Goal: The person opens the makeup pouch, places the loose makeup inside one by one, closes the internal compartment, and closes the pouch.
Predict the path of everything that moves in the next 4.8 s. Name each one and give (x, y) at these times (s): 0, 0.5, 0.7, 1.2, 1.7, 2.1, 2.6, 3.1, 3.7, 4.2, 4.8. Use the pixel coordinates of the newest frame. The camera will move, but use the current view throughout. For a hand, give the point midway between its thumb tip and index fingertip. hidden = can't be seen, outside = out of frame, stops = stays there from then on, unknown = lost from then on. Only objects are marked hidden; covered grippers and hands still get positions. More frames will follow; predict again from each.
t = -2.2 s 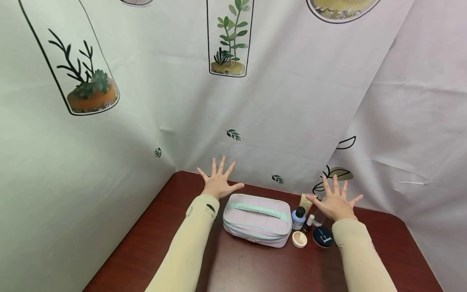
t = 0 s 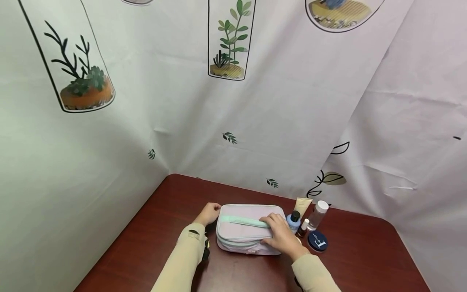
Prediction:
left hand: (219, 212) (218, 211) (216, 213) (212, 215) (209, 215) (208, 217) (215, 224) (216, 223) (220, 219) (226, 218) (232, 221)
right hand: (258, 235) (256, 232) (256, 231) (255, 227) (254, 225) (255, 222) (250, 222) (259, 231) (264, 237) (262, 239) (255, 239)

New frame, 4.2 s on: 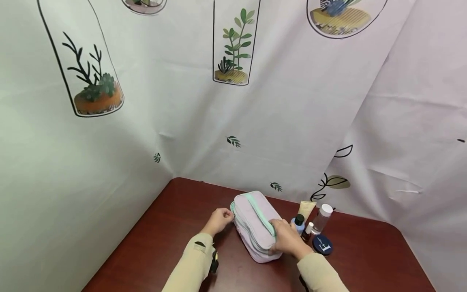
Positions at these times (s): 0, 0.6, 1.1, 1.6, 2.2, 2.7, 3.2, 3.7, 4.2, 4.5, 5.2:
lilac and mint makeup pouch: (259, 225) (262, 226) (260, 224) (259, 224) (258, 224) (256, 221) (255, 218) stops
left hand: (230, 221) (236, 224) (236, 231) (234, 237) (232, 234) (232, 235) (230, 236) (224, 237) (225, 235) (227, 233) (238, 236)
right hand: (266, 242) (259, 241) (254, 238) (265, 241) (271, 243) (271, 235) (259, 230) (254, 235) (253, 230) (252, 224) (250, 221)

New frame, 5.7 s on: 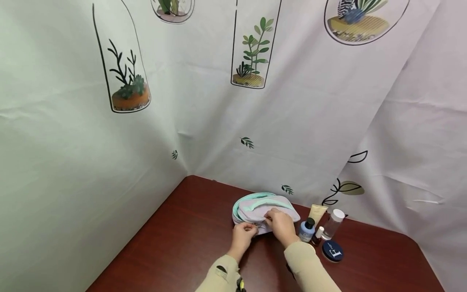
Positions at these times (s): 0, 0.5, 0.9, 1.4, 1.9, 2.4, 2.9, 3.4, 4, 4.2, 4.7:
lilac and mint makeup pouch: (265, 213) (268, 223) (269, 233) (272, 234) (268, 233) (268, 230) (268, 236) (270, 238) stops
left hand: (253, 231) (232, 222) (238, 216) (248, 206) (240, 208) (234, 219) (231, 221) (239, 208) (241, 206) (244, 204) (243, 202)
right hand: (263, 222) (283, 228) (289, 237) (292, 265) (290, 256) (300, 241) (301, 244) (292, 232) (301, 222) (301, 219) (323, 225)

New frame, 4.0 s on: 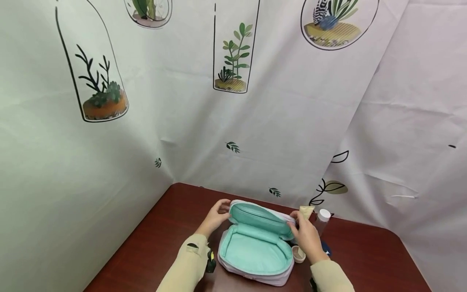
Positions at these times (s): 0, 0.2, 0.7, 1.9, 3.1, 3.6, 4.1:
small brown bottle with white cap: (306, 236) (306, 236) (306, 237) (285, 208) (243, 217) (239, 221) hidden
left hand: (227, 211) (231, 209) (229, 206) (233, 207) (231, 206) (234, 209) (236, 214)
right hand: (287, 224) (287, 221) (308, 226) (288, 207) (243, 215) (240, 219) (244, 224)

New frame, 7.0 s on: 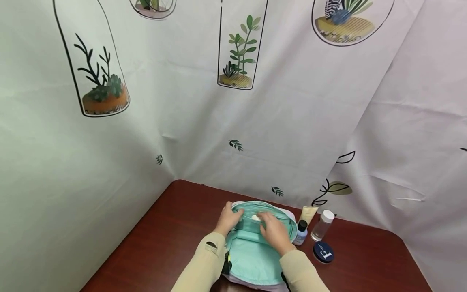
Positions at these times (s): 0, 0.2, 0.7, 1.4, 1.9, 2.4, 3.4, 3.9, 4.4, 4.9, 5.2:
small round cream jar: (256, 219) (254, 224) (249, 226) stops
round navy compact: (323, 251) (323, 251) (323, 251) (322, 249) (323, 247) (311, 230) (263, 219) (267, 227) (268, 229) stops
right hand: (255, 223) (255, 228) (260, 226) (321, 249) (322, 249) (307, 227) (259, 219) (268, 225) (273, 229) (308, 212) (328, 219)

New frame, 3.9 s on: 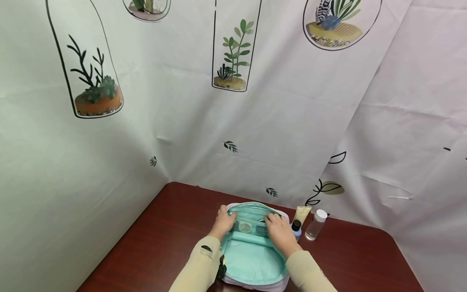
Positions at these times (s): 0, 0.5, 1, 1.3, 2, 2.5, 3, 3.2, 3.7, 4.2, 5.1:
clear bottle with white cap: (316, 225) (316, 225) (316, 225) (316, 224) (322, 228) (308, 217) (262, 234) (259, 242) (247, 243) (245, 247) (248, 248)
right hand: (263, 225) (268, 229) (302, 211) (322, 218) (326, 219) (311, 204) (255, 221) (244, 235) (233, 245) (231, 250) unknown

